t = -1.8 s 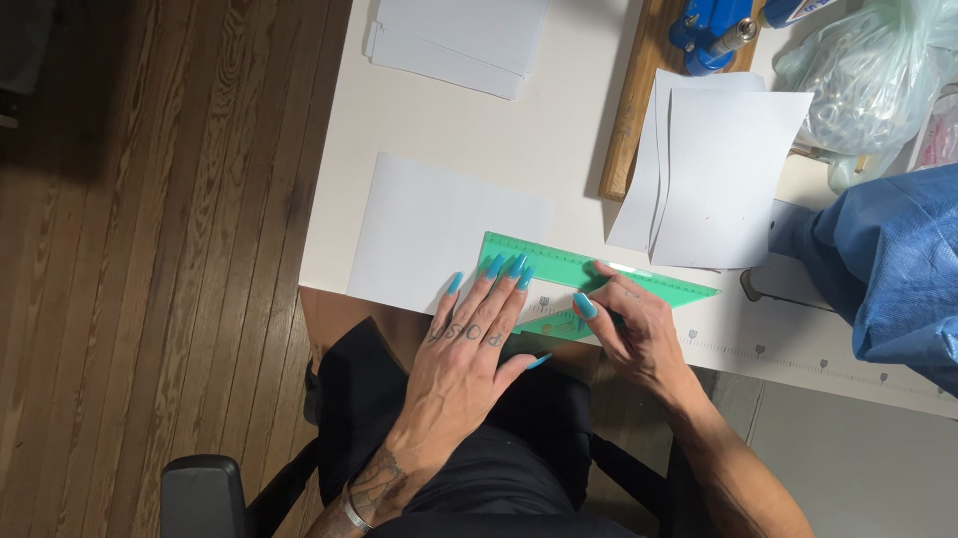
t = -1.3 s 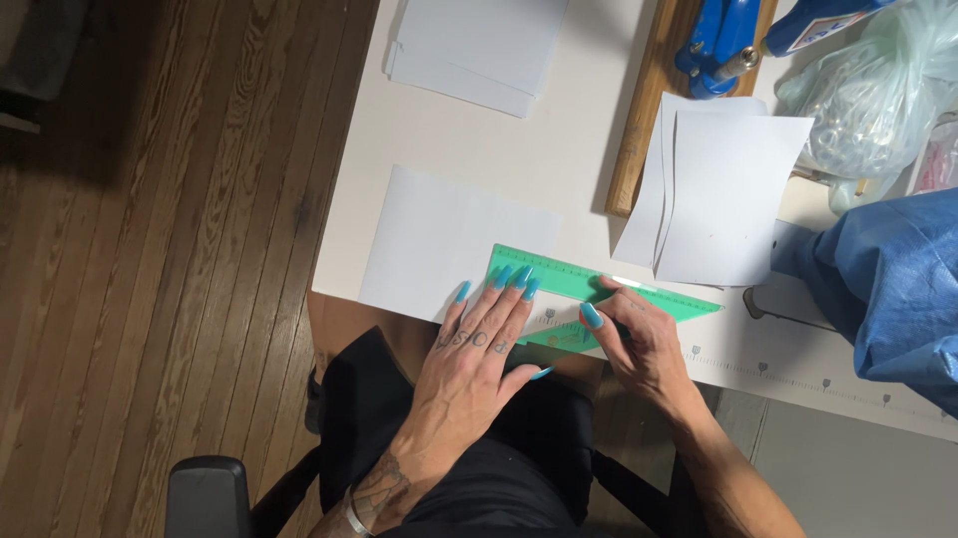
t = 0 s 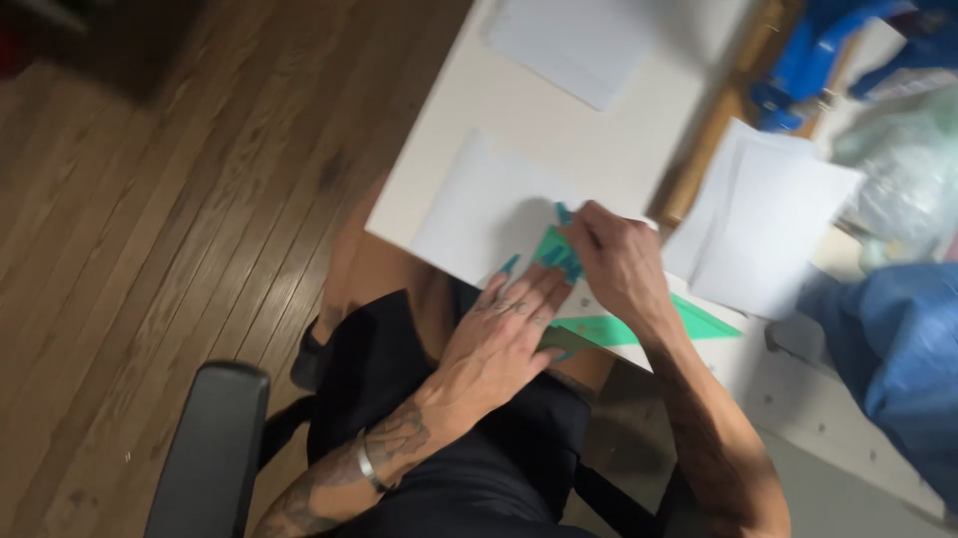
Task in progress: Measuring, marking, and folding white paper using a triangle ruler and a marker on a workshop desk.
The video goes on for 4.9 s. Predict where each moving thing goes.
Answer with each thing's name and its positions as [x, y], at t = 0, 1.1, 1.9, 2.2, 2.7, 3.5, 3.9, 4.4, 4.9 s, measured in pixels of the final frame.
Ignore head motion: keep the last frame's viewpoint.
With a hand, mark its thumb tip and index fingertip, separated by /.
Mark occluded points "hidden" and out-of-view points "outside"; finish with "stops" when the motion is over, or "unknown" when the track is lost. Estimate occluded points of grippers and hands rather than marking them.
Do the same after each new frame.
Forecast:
right hand: [568, 223]/[584, 239] [559, 216]/[567, 231] [659, 210]/[645, 228] [675, 214]/[660, 196] [627, 211]/[621, 218] [567, 222]/[573, 231] [560, 222]/[569, 230] [563, 222]/[571, 227] [611, 214]/[606, 218]

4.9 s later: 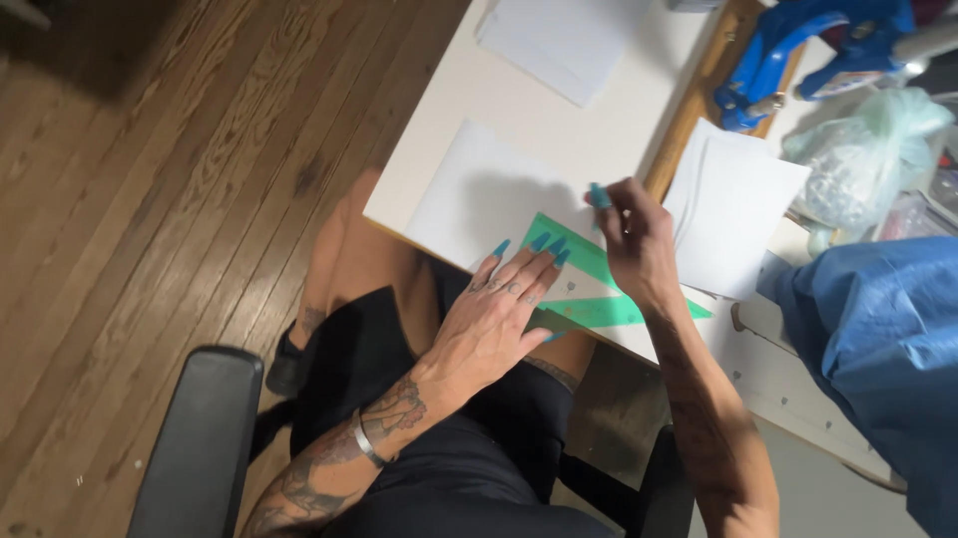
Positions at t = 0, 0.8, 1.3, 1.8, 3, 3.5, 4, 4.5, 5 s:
green transparent triangle ruler: [582, 284] [577, 329] [588, 303] stops
small red marking chalk: hidden [605, 194] [607, 183] stops
left hand: [547, 335]/[558, 267] [544, 372]/[555, 313] [560, 350]/[564, 288] [562, 342]/[569, 282] [556, 349]/[563, 283] stops
right hand: [596, 199]/[592, 203] [620, 189]/[599, 193] [621, 176]/[602, 178] [627, 174]/[607, 184] stops

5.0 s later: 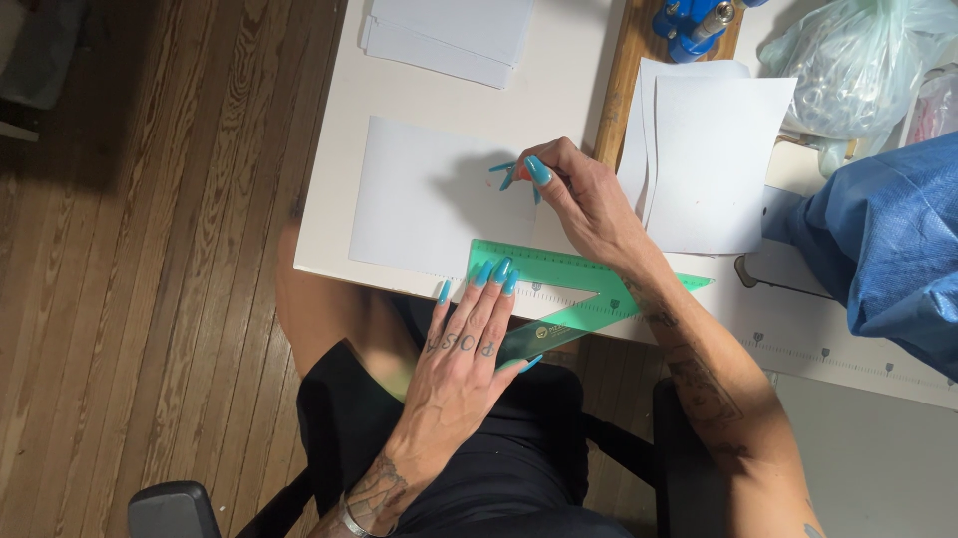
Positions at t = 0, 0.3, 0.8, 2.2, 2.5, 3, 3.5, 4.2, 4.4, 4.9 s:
green transparent triangle ruler: [546, 302] [546, 301] [546, 301] [545, 305] [547, 305] [538, 308] [534, 308] [536, 310] [535, 309] [526, 304]
small red marking chalk: [522, 172] [522, 171] [523, 172] [524, 173] [552, 168] [477, 240] hidden hidden hidden hidden
left hand: [528, 362]/[510, 295] [528, 364]/[510, 295] [529, 363]/[510, 294] [521, 361]/[506, 297] [521, 362]/[507, 299] [517, 367]/[497, 298] [509, 367]/[487, 301] stops
right hand: [538, 167]/[521, 175] [537, 166]/[520, 174] [537, 167]/[521, 173] [533, 170]/[521, 179] [564, 163]/[546, 171] [488, 241]/[498, 243] [480, 239]/[491, 242] [480, 234]/[484, 237] [481, 237]/[488, 242] [554, 208]/[551, 203]

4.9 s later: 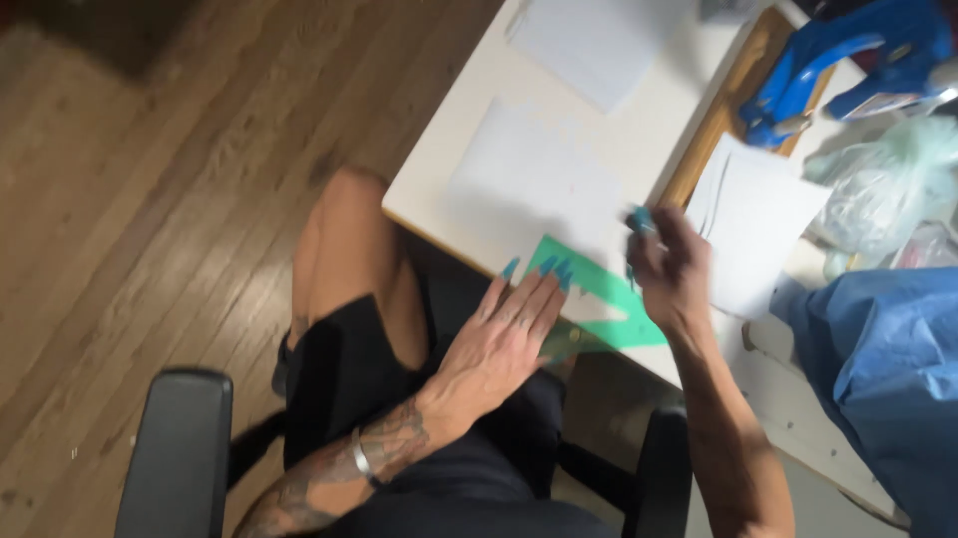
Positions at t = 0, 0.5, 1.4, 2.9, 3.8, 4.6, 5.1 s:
green transparent triangle ruler: [584, 311] [665, 323] outside [722, 372] [766, 228] stops
white paper sheet: [531, 188] [531, 188] [814, 228] [771, 287] stops
white paper sheet: [591, 37] [591, 37] [591, 37] outside [549, 230] [593, 302] [585, 322]
left hand: [548, 358]/[565, 290] [594, 401]/[602, 315] [848, 289]/[903, 293] outside [518, 232]/[510, 247] [615, 274]/[585, 319] [621, 295]/[621, 313]
right hand: [643, 235]/[641, 231] [780, 347]/[775, 363] [828, 518]/[821, 521] [792, 450]/[772, 453] [654, 304]/[663, 298] [650, 317]/[668, 282] [656, 367]/[655, 335]

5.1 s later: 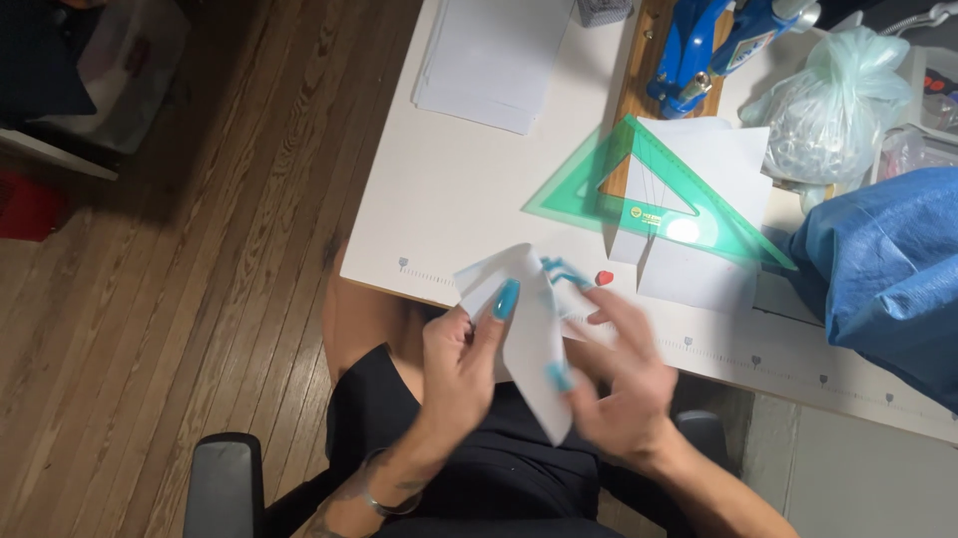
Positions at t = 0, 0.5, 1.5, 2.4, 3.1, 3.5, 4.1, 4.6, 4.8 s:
white paper sheet: [527, 329] [536, 377] [530, 367] [522, 368] [447, 390] [464, 397] [495, 401] [491, 401] [487, 404]
small red marking chalk: [605, 278] [605, 278] [605, 278] [605, 278] hidden hidden [582, 341] [581, 334] [579, 330]
left hand: [507, 301]/[526, 316] [540, 334]/[505, 386] [531, 327]/[518, 329] [518, 338]/[509, 331] [467, 308]/[457, 326] [492, 317]/[482, 334] [523, 329]/[515, 334] stops
right hand: [567, 358]/[561, 327] [583, 328]/[576, 303] [580, 332]/[574, 320] [580, 341]/[570, 337] [600, 272]/[634, 274] [611, 276]/[620, 283] [585, 346]/[585, 337] [588, 339]/[591, 330] [585, 336]/[584, 329]

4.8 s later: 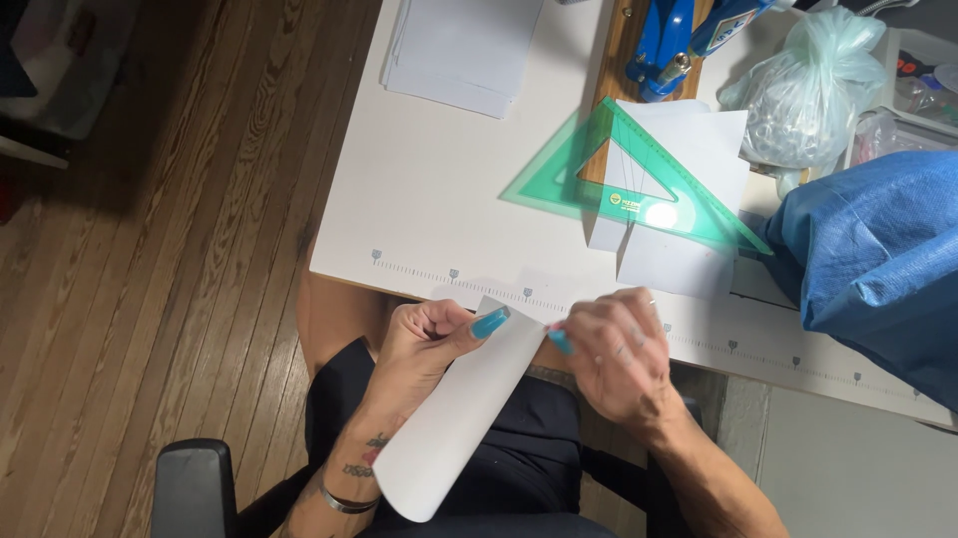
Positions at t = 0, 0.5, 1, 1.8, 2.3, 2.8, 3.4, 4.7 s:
green transparent triangle ruler: [627, 181] [627, 181] [627, 181] [627, 181] [627, 181] [623, 228] [491, 336] [485, 351]
white paper sheet: [460, 407] [462, 399] [515, 159] [401, 227] [444, 205] [396, 203] [400, 212] [471, 203]
small red marking chalk: [554, 327] [622, 282] [615, 279] [621, 265] [589, 231] [550, 287] [456, 408] [549, 349]
left hand: [500, 329]/[492, 333] [501, 323]/[492, 330] [367, 213]/[353, 195] [398, 305]/[405, 278] [399, 248]/[426, 230] [382, 265]/[390, 227] [399, 283]/[413, 245] [426, 347]/[460, 339]
right hand: [559, 333]/[558, 326] [639, 280]/[629, 282] [632, 279]/[615, 277] [637, 269]/[623, 263] [594, 236]/[586, 241] [563, 283]/[549, 296] [470, 405]/[464, 419] [572, 368]/[575, 367]

